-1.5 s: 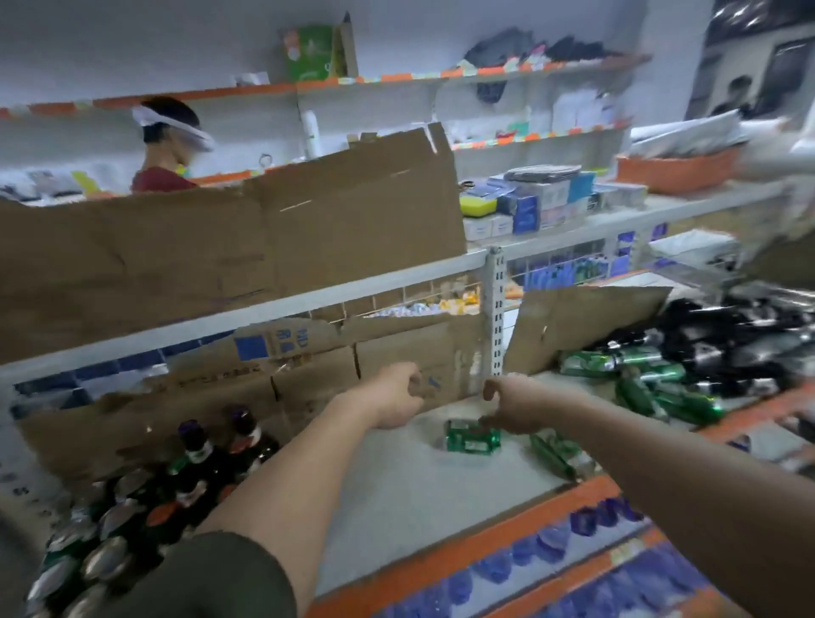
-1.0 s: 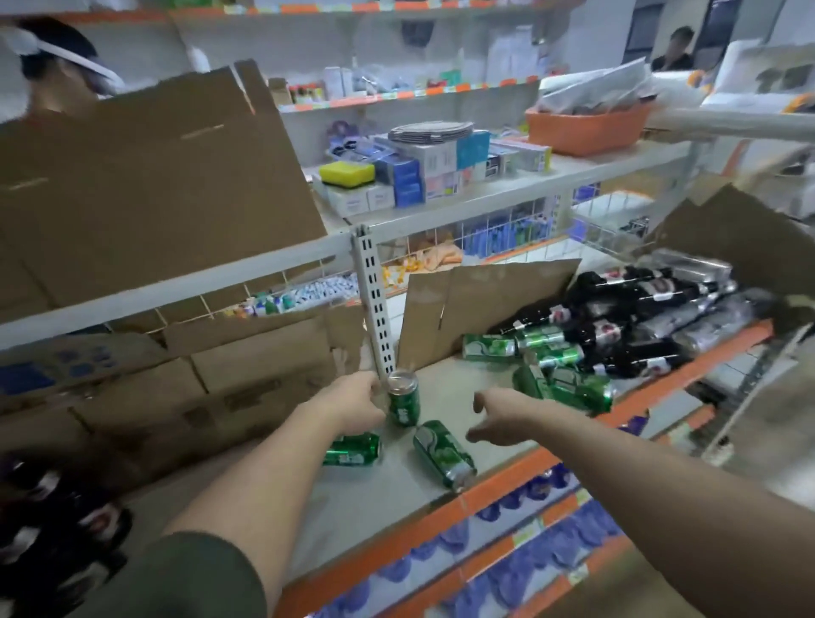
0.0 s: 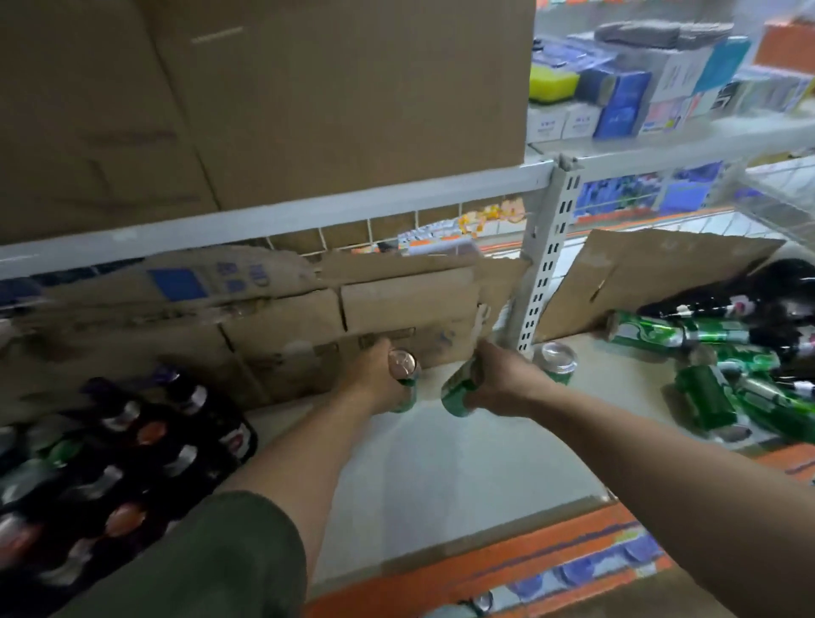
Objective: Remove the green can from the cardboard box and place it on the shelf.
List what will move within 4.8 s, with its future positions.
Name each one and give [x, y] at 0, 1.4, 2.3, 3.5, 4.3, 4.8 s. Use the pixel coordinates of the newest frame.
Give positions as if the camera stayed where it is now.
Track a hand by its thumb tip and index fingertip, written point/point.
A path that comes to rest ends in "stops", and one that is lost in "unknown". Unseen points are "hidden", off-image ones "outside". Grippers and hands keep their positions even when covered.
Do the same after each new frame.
green can: [402, 380] [312, 404] stops
green can: [461, 389] [345, 393] stops
green can: [644, 333] [644, 333] [644, 333] [644, 333] [644, 333] [623, 330]
left hand: [417, 393]/[398, 367] [319, 418]/[307, 380] [319, 418]/[308, 380] [336, 383]/[309, 360] [591, 361]/[569, 333] [580, 356]/[567, 348]
right hand: [468, 403]/[478, 365] [330, 405]/[332, 365] [346, 410]/[334, 359] [376, 405]/[390, 339] [670, 364]/[687, 336] [652, 349]/[647, 320]

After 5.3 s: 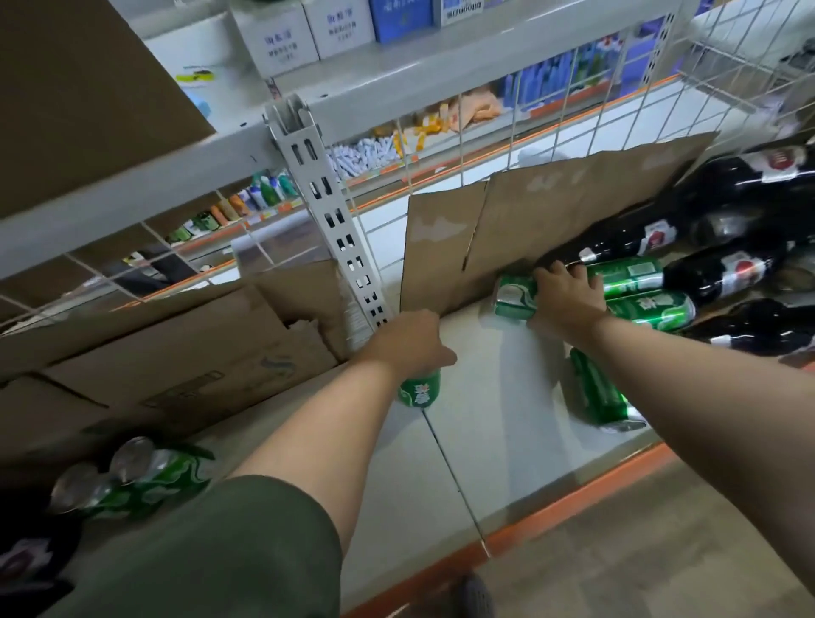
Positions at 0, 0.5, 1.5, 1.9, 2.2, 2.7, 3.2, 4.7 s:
green can: [419, 385] [355, 408] outside outside outside outside outside [86, 608]
green can: [518, 297] [464, 341] [130, 609] [158, 605] [163, 609] [186, 575] [198, 567] [189, 576]
left hand: [447, 355]/[432, 345] [373, 407]/[351, 372] outside outside outside outside/[64, 600] outside/[108, 581] outside/[97, 547]
right hand: [538, 319]/[537, 286] [459, 364]/[472, 323] outside/[45, 597] outside/[102, 601] outside/[129, 591] [133, 610]/[155, 539] [160, 609]/[176, 543] [157, 617]/[182, 537]

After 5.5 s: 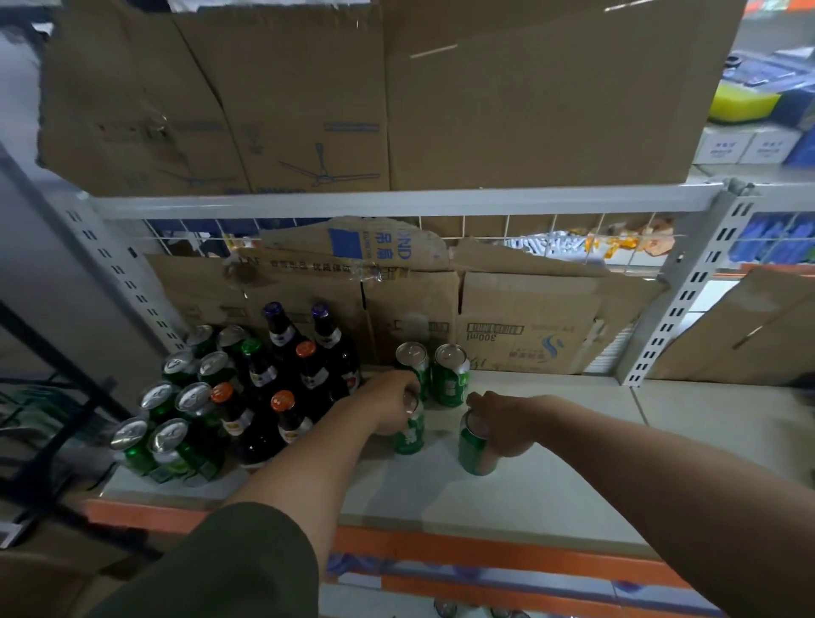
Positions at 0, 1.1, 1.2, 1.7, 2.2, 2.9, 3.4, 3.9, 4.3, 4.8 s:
green can: [409, 426] [416, 411] [416, 409] [414, 409] [414, 412] [413, 396] stops
green can: [478, 445] [456, 410] [456, 410] [452, 410] [452, 408] [456, 397] stops
green can: hidden hidden hidden hidden hidden outside outside outside [782, 319] [581, 359]
green can: hidden hidden hidden hidden hidden outside outside outside outside [654, 395]
left hand: [409, 423]/[415, 389] [420, 406]/[410, 371] [421, 407]/[411, 370] [419, 409]/[410, 375] [415, 407]/[411, 367] [802, 428]/[773, 421] outside outside/[812, 385] [752, 305]/[718, 321] [592, 377]/[576, 344]
right hand: [477, 458]/[471, 399] [456, 419]/[449, 362] [457, 419]/[450, 363] [452, 419]/[448, 360] [446, 420]/[450, 358] outside outside outside outside [632, 401]/[670, 377]

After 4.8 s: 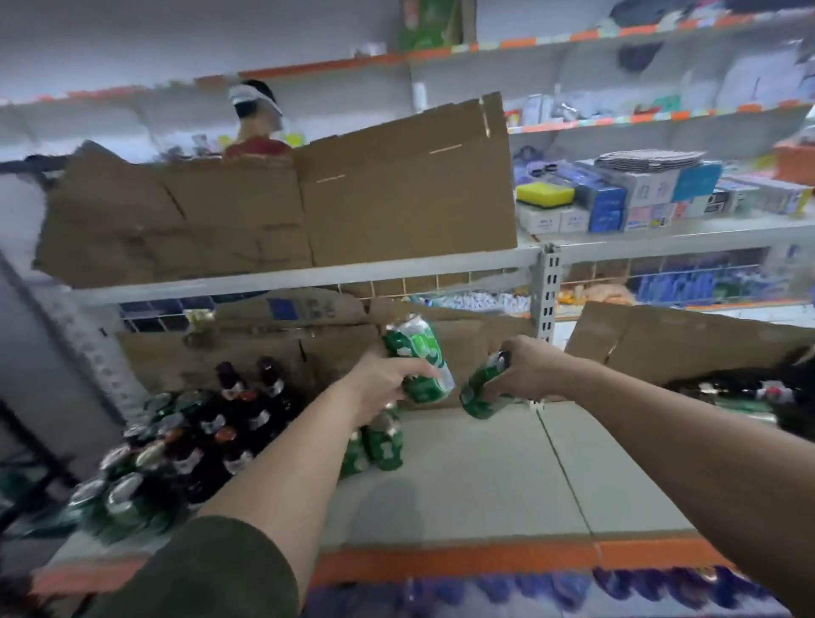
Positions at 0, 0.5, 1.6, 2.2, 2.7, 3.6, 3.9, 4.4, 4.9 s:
green can: [419, 361] [348, 464] [340, 467] [342, 468] [343, 470] [340, 462] stops
green can: [485, 386] [393, 461] [371, 468] [373, 466] stops
left hand: [439, 377]/[434, 358] [369, 498]/[357, 448] [353, 501]/[341, 458] [353, 503]/[345, 447] [354, 502]/[345, 446] [427, 403]/[420, 367] [558, 427]/[558, 392] [725, 403]/[720, 396] [728, 410]/[724, 403]
right hand: [477, 395]/[504, 376] [395, 471]/[409, 430] [366, 482]/[390, 441] [362, 476]/[393, 448] [367, 480]/[385, 449] [456, 416]/[513, 411] [634, 445]/[698, 424] outside [769, 448]/[762, 417]

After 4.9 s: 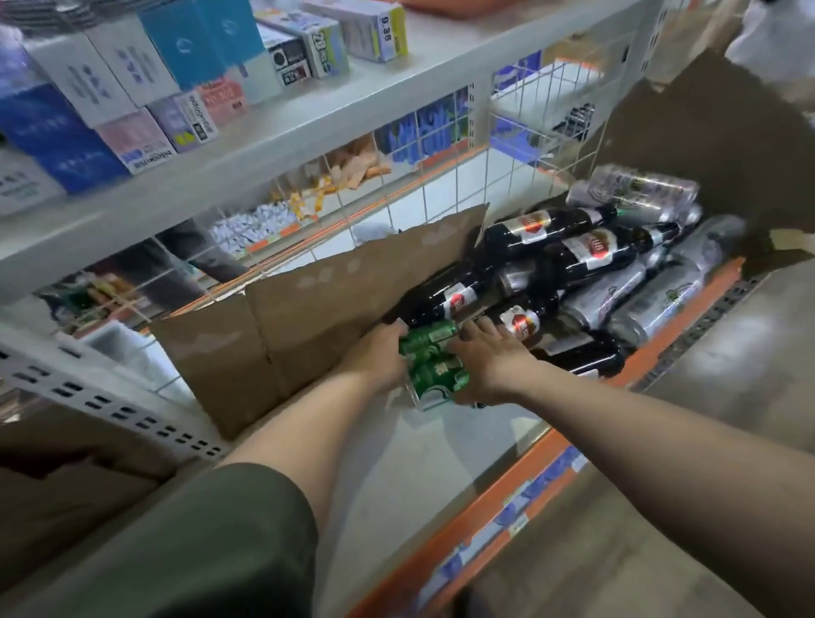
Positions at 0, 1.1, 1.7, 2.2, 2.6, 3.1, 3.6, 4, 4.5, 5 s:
green can: [427, 338] [356, 376] outside outside outside outside outside outside outside outside
green can: [437, 378] [403, 387] [179, 542] outside outside outside outside outside outside outside
left hand: [413, 359]/[411, 347] [359, 372]/[337, 355] outside/[91, 587] outside outside outside outside outside outside outside
right hand: [452, 396]/[446, 348] [414, 402]/[402, 351] [188, 566]/[177, 493] outside outside outside outside outside outside outside

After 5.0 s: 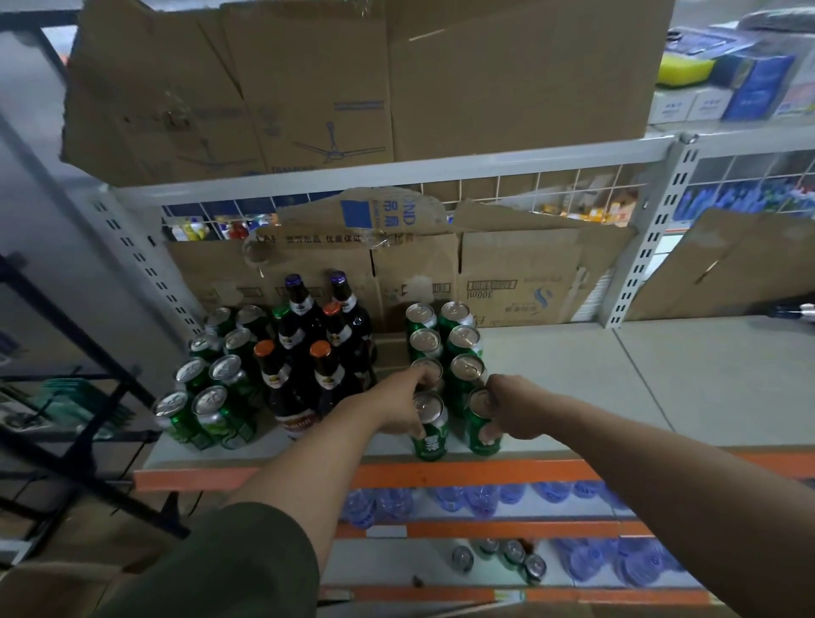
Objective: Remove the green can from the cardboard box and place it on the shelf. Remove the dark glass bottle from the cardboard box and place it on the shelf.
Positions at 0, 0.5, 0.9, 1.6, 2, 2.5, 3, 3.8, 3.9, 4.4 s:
left hand: [422, 435]/[432, 382] [449, 431]/[438, 379] [439, 430]/[437, 383] [435, 432]/[434, 384] [435, 434]/[428, 374] [570, 335]/[600, 332] outside outside outside outside
right hand: [484, 425]/[495, 405] [477, 432]/[488, 405] [471, 434]/[479, 404] [473, 430]/[487, 394] [466, 439]/[488, 387] [647, 408]/[694, 351] outside outside outside outside

